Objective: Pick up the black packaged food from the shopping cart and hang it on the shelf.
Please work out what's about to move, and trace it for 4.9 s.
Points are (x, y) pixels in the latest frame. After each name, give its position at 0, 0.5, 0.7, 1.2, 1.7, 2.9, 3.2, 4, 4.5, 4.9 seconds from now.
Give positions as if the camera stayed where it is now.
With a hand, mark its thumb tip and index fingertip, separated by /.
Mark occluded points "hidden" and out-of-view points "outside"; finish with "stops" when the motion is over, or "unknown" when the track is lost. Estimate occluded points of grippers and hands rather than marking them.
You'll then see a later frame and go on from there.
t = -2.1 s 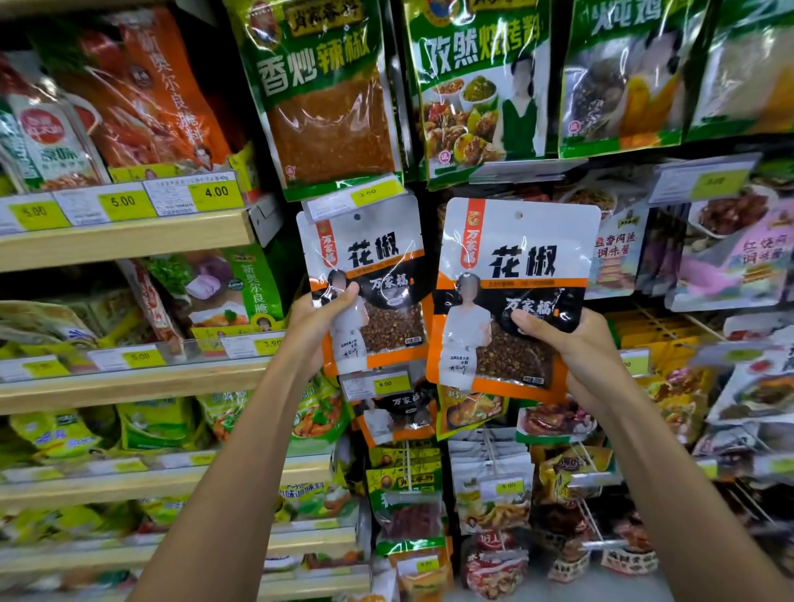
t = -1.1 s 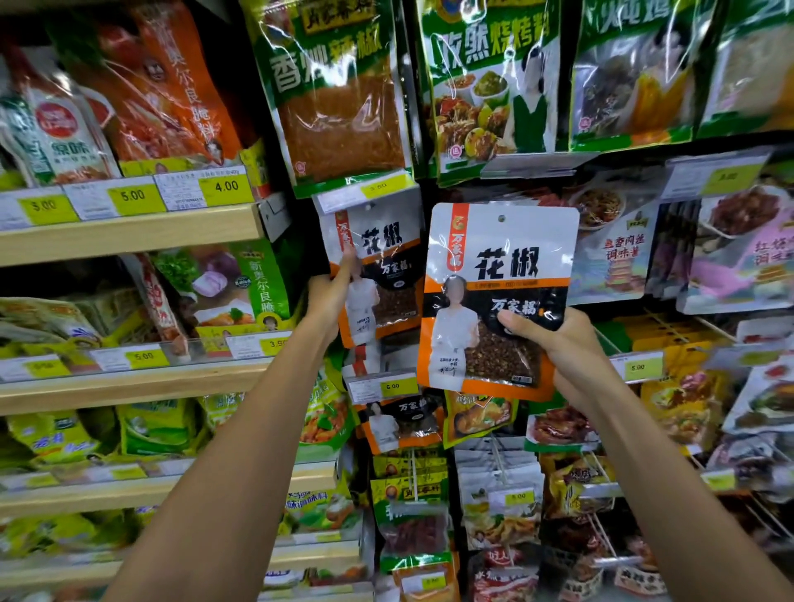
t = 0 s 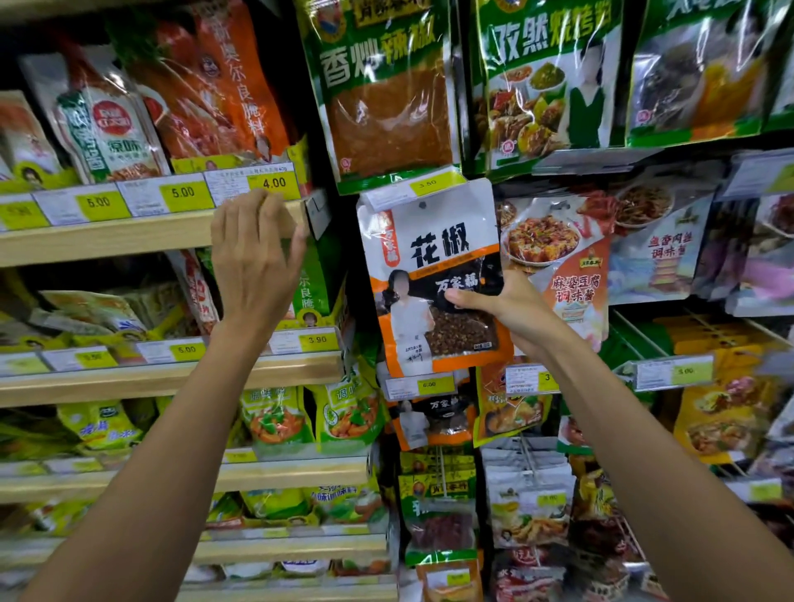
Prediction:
white, black and orange peppercorn packet: (434, 278) (423, 275) (421, 265) (434, 239) stops
left hand: (292, 215)/(268, 196) (290, 218)/(265, 198) (293, 220)/(267, 199) (287, 221)/(272, 202) (605, 512)/(606, 528) outside outside outside outside outside
right hand: (445, 293)/(450, 283) (427, 287)/(434, 274) (420, 275)/(431, 262) (463, 299)/(476, 282) outside outside outside outside outside outside

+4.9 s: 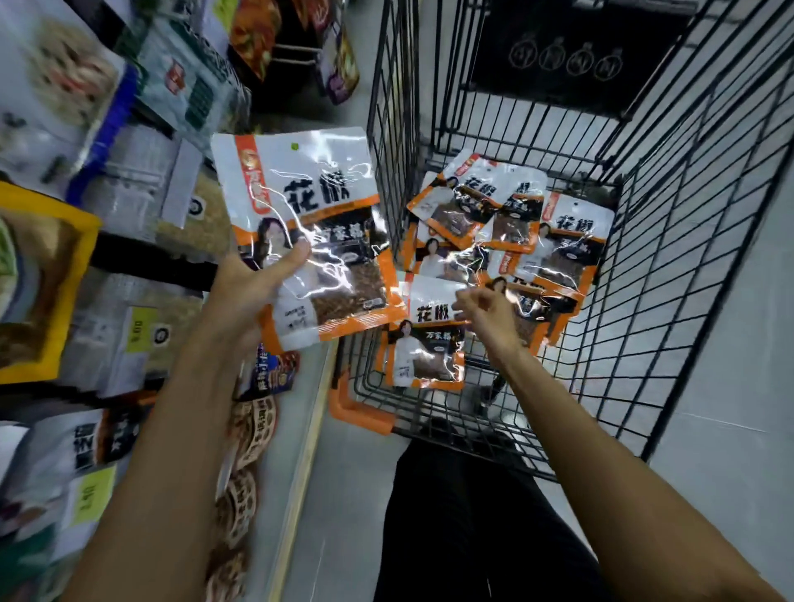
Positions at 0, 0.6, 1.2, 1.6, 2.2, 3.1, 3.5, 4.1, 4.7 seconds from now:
white, black and orange peppercorn packet: (310, 236) (282, 241) (287, 251) (250, 280) hidden hidden hidden hidden hidden
white, black and orange peppercorn packet: (428, 334) (425, 330) (416, 329) (461, 288) hidden hidden hidden hidden hidden
left hand: (313, 248)/(291, 227) (287, 254)/(281, 242) (288, 260)/(282, 250) (256, 289)/(239, 260) unknown
right hand: (458, 291)/(454, 297) (440, 343)/(454, 343) (423, 336)/(425, 332) (465, 292)/(470, 289) unknown

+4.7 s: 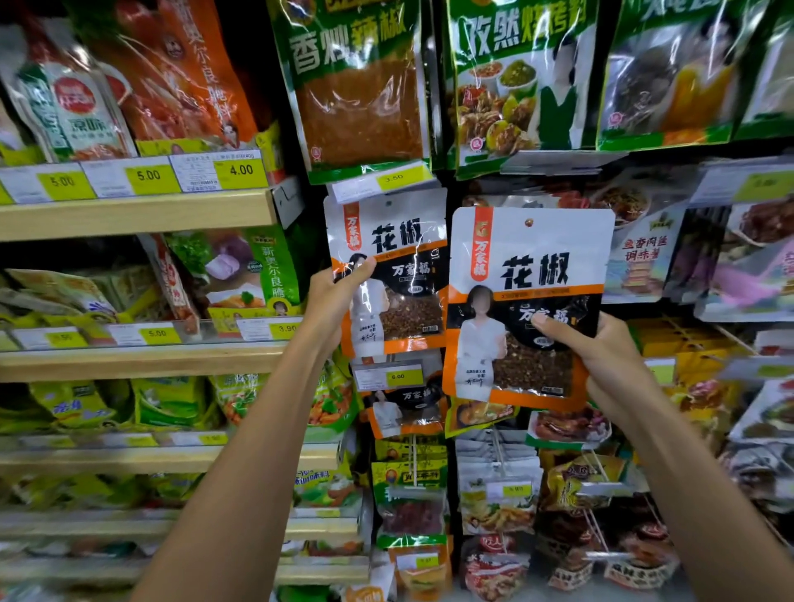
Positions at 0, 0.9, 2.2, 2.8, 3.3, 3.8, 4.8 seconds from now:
white, black and orange peppercorn packet: (390, 273) (383, 280) (380, 251) (335, 253) hidden hidden hidden
white, black and orange peppercorn packet: (526, 307) (509, 306) (479, 308) (411, 297) (389, 273) (395, 256) (450, 296)
left hand: (374, 257)/(367, 255) (363, 262)/(346, 303) (364, 250)/(358, 271) (260, 200)/(246, 185) (256, 202)/(243, 189) (256, 202)/(245, 189) (660, 563)/(686, 590)
right hand: (534, 318)/(533, 302) (512, 320)/(517, 295) (481, 315)/(489, 295) (417, 301)/(425, 295) (393, 277)/(402, 272) (398, 260)/(412, 257) outside

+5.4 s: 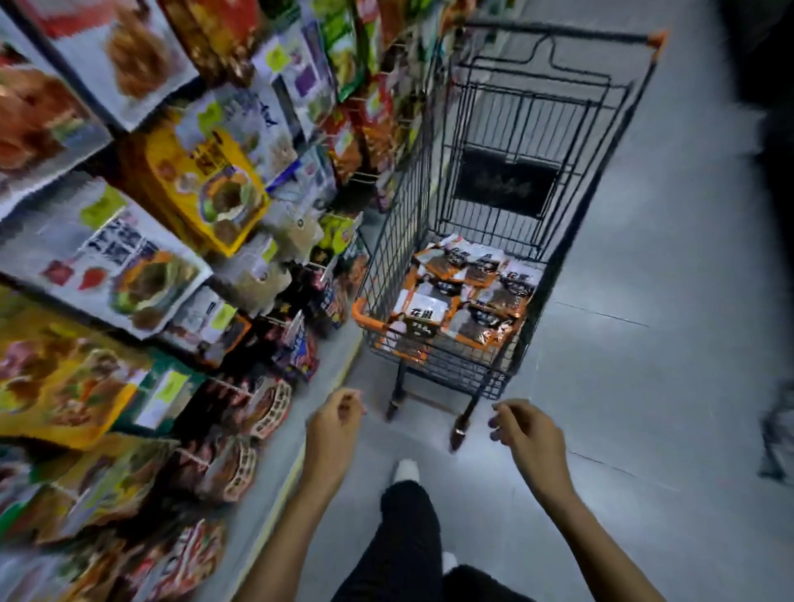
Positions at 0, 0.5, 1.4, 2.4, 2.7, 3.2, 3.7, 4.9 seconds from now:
white, black and orange peppercorn packet: (419, 320) (419, 320) (411, 320) (448, 229) (444, 253) (439, 257) (433, 258) (425, 249)
white, black and orange peppercorn packet: (511, 288) (511, 288) (511, 288) (511, 288) (511, 288) (510, 285) (505, 284) (489, 302)
left hand: (355, 401)/(365, 406) (360, 252)/(359, 249) (380, 249)/(382, 246) (442, 232)/(437, 227) (440, 254)/(435, 249) (435, 258)/(431, 255) (435, 258)/(423, 261) (426, 254)/(413, 244)
right hand: (500, 408)/(490, 417) (466, 297)/(461, 304) (419, 330)/(427, 334) (480, 242)/(474, 248) (508, 289)/(517, 297) (506, 290)/(519, 298) (492, 285)/(492, 287) (480, 295)/(489, 298)

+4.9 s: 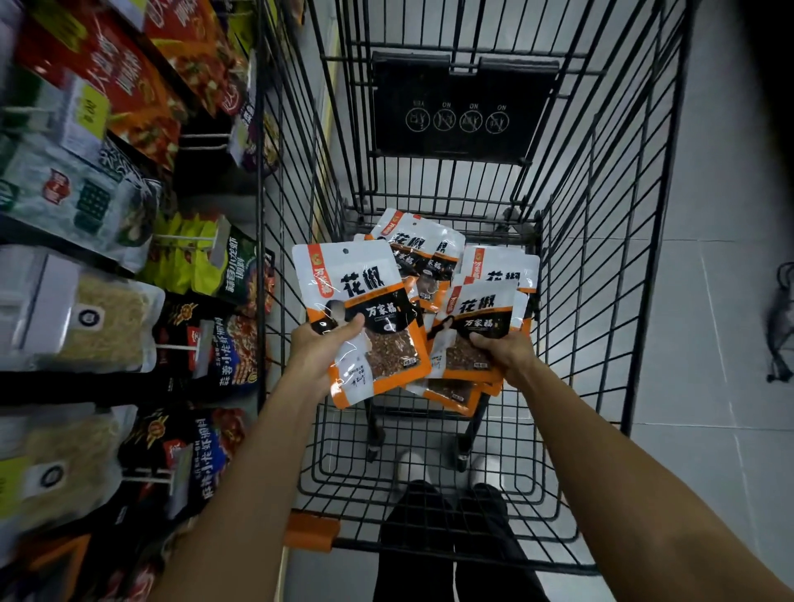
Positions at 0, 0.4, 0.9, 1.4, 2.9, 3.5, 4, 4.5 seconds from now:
white, black and orange peppercorn packet: (362, 320) (325, 307) hidden hidden hidden hidden hidden hidden
white, black and orange peppercorn packet: (478, 329) (483, 290) (66, 486) hidden hidden hidden hidden hidden
left hand: (366, 322)/(335, 316) (333, 318)/(307, 300) unknown
right hand: (468, 339)/(480, 331) (488, 321)/(488, 301) unknown

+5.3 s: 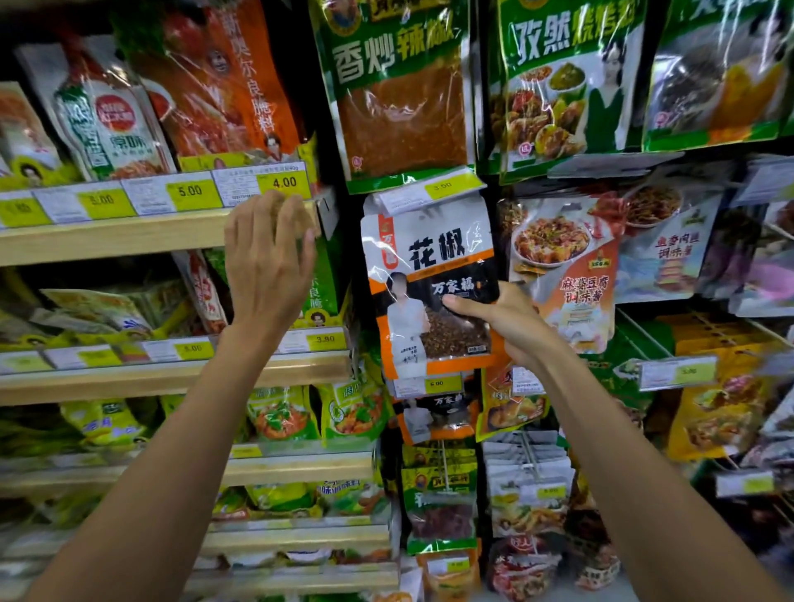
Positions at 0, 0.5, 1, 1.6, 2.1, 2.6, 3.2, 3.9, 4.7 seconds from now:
white, black and orange peppercorn packet: (433, 285) (441, 278) (439, 279) (441, 278) (435, 271) (432, 267) (433, 255) hidden hidden
left hand: (301, 219)/(289, 198) (299, 222)/(287, 199) (298, 222)/(288, 199) (297, 223)/(286, 197) (296, 221)/(286, 197) (298, 223)/(287, 199) (350, 266)/(347, 239) outside outside
right hand: (440, 301)/(447, 286) (448, 299)/(454, 285) (440, 299)/(455, 286) (439, 293)/(450, 283) (431, 280)/(442, 273) (451, 282)/(457, 291) (491, 336)/(500, 316) outside outside

